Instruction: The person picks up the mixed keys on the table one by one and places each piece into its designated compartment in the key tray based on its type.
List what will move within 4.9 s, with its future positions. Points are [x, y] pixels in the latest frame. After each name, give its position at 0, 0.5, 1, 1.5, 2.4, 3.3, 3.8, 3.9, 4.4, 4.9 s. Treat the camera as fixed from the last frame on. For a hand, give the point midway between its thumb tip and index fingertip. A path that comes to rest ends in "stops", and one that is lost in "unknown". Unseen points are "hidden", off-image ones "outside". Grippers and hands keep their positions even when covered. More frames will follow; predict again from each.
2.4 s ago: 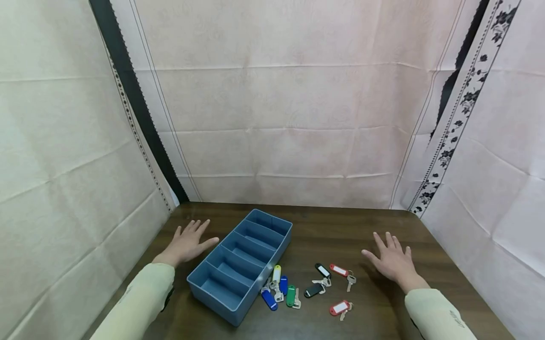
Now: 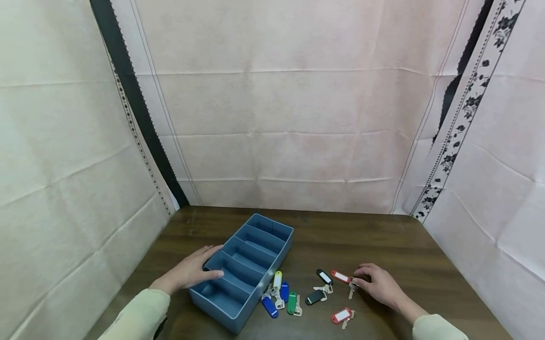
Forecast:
key with red tag: [342, 278] [342, 277] [342, 277] [342, 270] [325, 234] [293, 220] [284, 217] [282, 218] [276, 220] hidden
right hand: [351, 278] [351, 281] [351, 278] [349, 265] [325, 231] [293, 213] [284, 209] [283, 209] [275, 213] [278, 210]

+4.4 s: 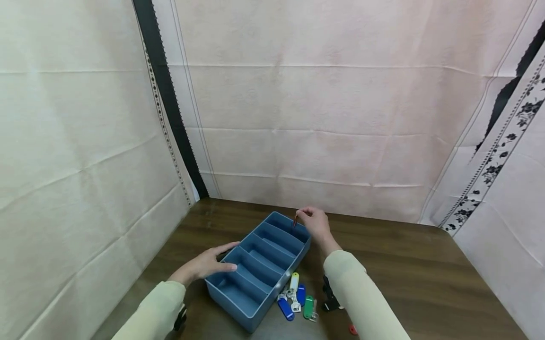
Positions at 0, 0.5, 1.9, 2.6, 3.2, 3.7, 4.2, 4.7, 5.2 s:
right hand: [295, 213] [298, 210] [340, 244] [350, 261] [352, 263] [354, 268] [358, 281] [366, 298] [370, 318]

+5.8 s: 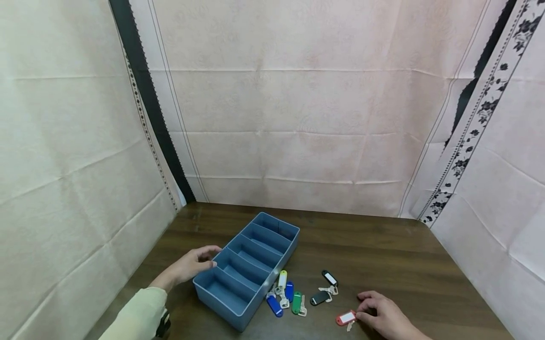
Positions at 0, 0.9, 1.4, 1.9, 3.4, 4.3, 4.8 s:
key with red tag: [347, 318] [346, 303] [342, 274] [336, 255] [322, 232] [305, 226] [293, 222]
right hand: [354, 316] [348, 293] [343, 266] [338, 248] [323, 225] [305, 218] [292, 214]

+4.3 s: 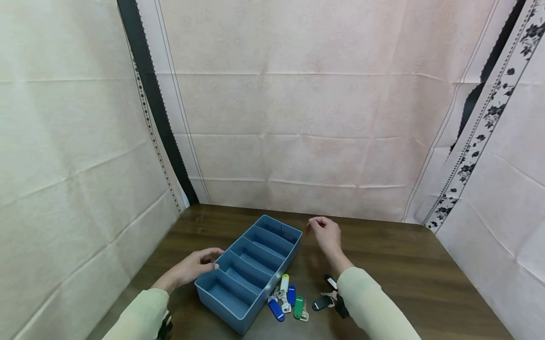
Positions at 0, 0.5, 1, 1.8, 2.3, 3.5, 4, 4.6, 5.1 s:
key with red tag: [307, 230] [296, 225] [292, 228] [283, 229] hidden hidden hidden hidden hidden
right hand: [308, 221] [295, 217] [292, 219] [284, 219] [289, 220] [327, 230] [335, 238] [339, 251] [340, 260]

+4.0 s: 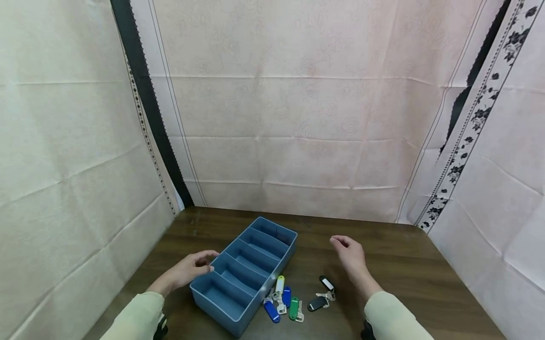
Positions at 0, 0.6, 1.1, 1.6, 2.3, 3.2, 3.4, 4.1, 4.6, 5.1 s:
key with black tag and white label: [327, 284] [327, 284] [327, 284] [327, 284] [327, 284] [326, 283] [327, 283] [329, 279] [330, 276] [324, 268]
right hand: [330, 238] [334, 251] [335, 260] [334, 273] [331, 291] [334, 291] [336, 290] [336, 278] [333, 267] [325, 260]

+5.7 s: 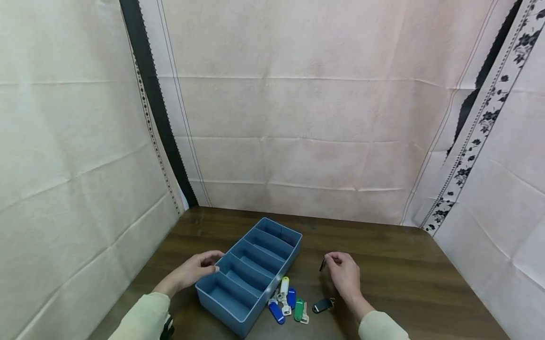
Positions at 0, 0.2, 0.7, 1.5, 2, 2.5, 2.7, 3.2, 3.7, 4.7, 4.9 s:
key with black tag and white label: [323, 265] [321, 262] [322, 255] [311, 252] [300, 245] [292, 240] [287, 238] [274, 237] [269, 238] hidden hidden
right hand: [325, 257] [325, 253] [324, 246] [312, 242] [303, 235] [293, 230] [288, 227] [275, 227] [269, 227] stops

